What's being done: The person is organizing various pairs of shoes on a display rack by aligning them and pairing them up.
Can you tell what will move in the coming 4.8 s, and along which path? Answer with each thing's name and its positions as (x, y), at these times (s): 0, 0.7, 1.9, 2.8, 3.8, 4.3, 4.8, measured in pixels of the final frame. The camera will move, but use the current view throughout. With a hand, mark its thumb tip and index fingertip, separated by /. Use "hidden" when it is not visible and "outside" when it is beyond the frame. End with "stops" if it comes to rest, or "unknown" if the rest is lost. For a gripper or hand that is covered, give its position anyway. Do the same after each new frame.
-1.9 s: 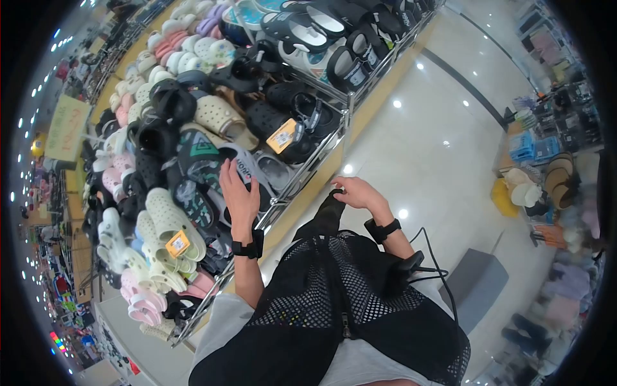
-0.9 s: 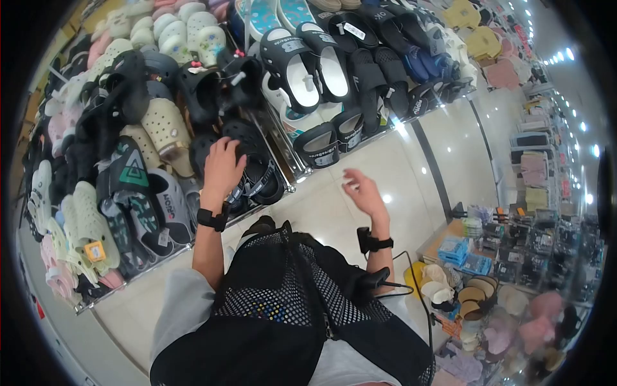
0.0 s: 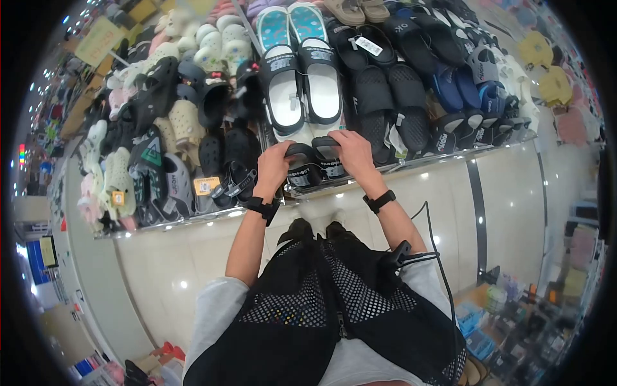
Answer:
pair of black slides with white lettering: (315, 162) (314, 162) (313, 146) (313, 146) (308, 149) (310, 154) (312, 153)
pair of black slides with white insoles: (303, 87) (303, 87) (301, 83) (295, 61) (306, 82) stops
left hand: (292, 153)/(294, 142) (292, 152)/(290, 141) (281, 64)/(268, 76) (272, 67)/(263, 58) (281, 185)/(278, 149) (299, 180)/(275, 144) (299, 176)/(278, 145)
right hand: (333, 144)/(329, 132) (335, 142)/(329, 130) (323, 57)/(338, 62) (319, 53)/(326, 41) (348, 139)/(346, 123) (342, 163)/(338, 128) (343, 164)/(342, 135)

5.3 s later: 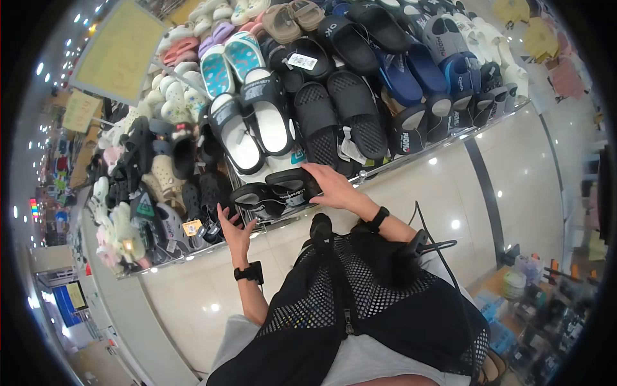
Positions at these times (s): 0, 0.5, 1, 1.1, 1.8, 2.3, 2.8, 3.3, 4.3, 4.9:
pair of black textured slides: (339, 119) (339, 119) (341, 112) (343, 110) (332, 119) (346, 101) (360, 145) (349, 163) (339, 123) (339, 125)
left hand: (254, 218)/(219, 201) (317, 194)/(311, 176) (350, 131)/(348, 100) (354, 122)/(353, 87) (323, 123)/(324, 94) (345, 110)/(305, 60) (349, 148)/(329, 142) (348, 172)/(320, 168) (314, 123)/(294, 124) (331, 141)/(304, 124)
right hand: (312, 195)/(305, 164) (369, 187)/(370, 173) (384, 151)/(383, 134) (382, 136)/(382, 116) (356, 119)/(369, 87) (380, 101)/(369, 71) (405, 129)/(384, 92) (403, 150)/(377, 108) (352, 110)/(358, 91) (363, 109)/(370, 87)

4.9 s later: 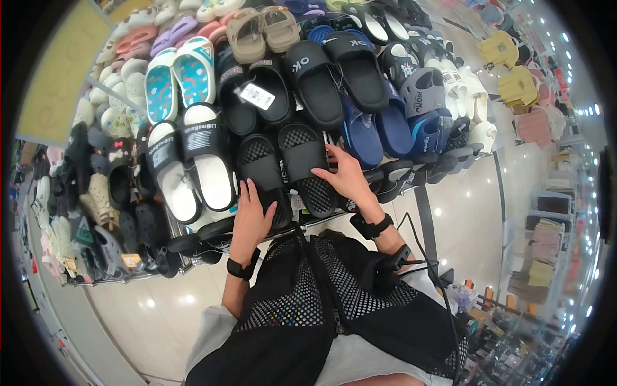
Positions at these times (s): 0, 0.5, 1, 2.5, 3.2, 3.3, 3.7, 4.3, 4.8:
pair of black OK slides: (337, 77) (337, 77) (337, 77) (334, 76) (352, 71) (349, 73) (346, 77) (335, 78) (335, 78)
pair of black slides with grey insoles: (388, 179) (388, 179) (386, 186) (376, 185) stops
left hand: (275, 202)/(248, 177) (351, 211)/(339, 176) (366, 203)/(369, 165) (313, 65)/(287, 74) (332, 53)/(317, 57) (327, 58)/(312, 62) (325, 68)/(304, 70) (313, 96)/(307, 86) (353, 144)/(345, 135)
right hand: (316, 169)/(329, 142) (414, 176)/(425, 158) (401, 185)/(414, 159) (357, 46)/(357, 51) (397, 46)/(380, 47) (390, 51)/(376, 52) (378, 63)/(374, 59) (399, 71)/(392, 66) (445, 107)/(437, 99)

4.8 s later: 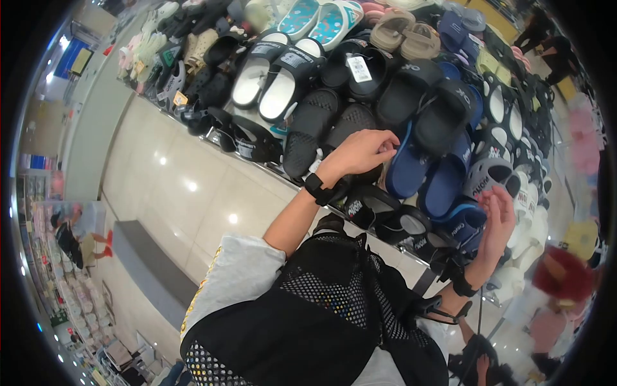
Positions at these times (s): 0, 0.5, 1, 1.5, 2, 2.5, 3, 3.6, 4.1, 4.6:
pair of black slides with grey insoles: hidden (442, 255) (443, 253) (439, 250) (435, 243) (447, 254) (443, 253) stops
left hand: (392, 150)/(393, 141) (419, 239)/(436, 221) (418, 233)/(435, 222) (411, 226)/(437, 221) (411, 224)/(434, 218) (417, 234)/(445, 220) (427, 253)/(458, 237) (433, 249)/(456, 233) (427, 253)/(459, 237) (465, 247)/(468, 220)
right hand: (495, 194)/(494, 184) (435, 247)/(455, 229) (435, 248)/(450, 232) (432, 251)/(448, 232) (432, 243)/(447, 229) (439, 255)/(463, 235) (450, 265)/(466, 253) (450, 262)/(465, 250) (452, 266)/(465, 253) (458, 270)/(474, 251)

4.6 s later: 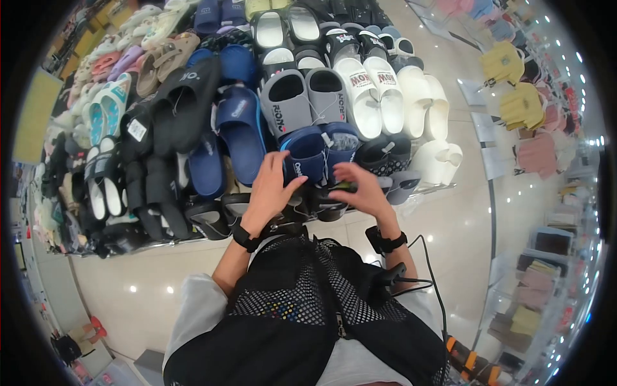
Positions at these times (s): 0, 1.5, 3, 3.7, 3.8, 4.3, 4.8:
left hand: (307, 180)/(290, 155) (307, 154)/(282, 127) (297, 116)/(268, 72) (381, 200)/(388, 162) (380, 202)/(392, 167) (377, 195)/(388, 168) (374, 182)/(383, 157)
right hand: (333, 203)/(332, 173) (361, 149)/(369, 114) (330, 114)/(340, 75) (409, 191)/(410, 160) (404, 190)/(409, 161) (404, 188)/(412, 166) (399, 180)/(408, 161)

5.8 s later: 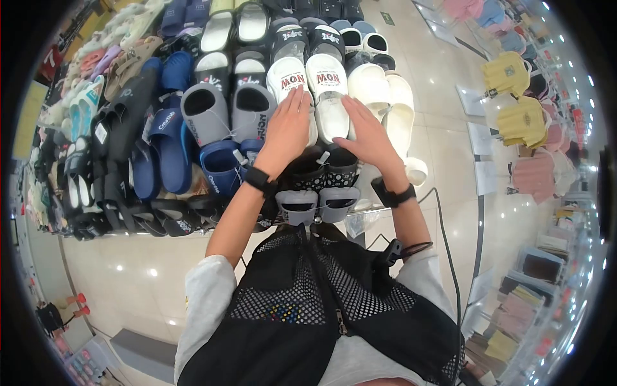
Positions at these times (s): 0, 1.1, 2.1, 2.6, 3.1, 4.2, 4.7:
pair of small white slides: (410, 174) (410, 174) (397, 176) (396, 176) (398, 176) (388, 179) (388, 179)
left hand: (308, 123)/(308, 95) (305, 115)/(304, 90) (385, 188)/(384, 141) (379, 186)/(382, 142) (384, 186)/(385, 143) (416, 113)/(401, 113) (394, 101)/(385, 103)
right hand: (340, 142)/(348, 102) (336, 116)/(333, 88) (404, 189)/(421, 156) (408, 189)/(425, 157) (416, 184)/(417, 156) (408, 89)/(397, 86) (407, 93)/(394, 91)

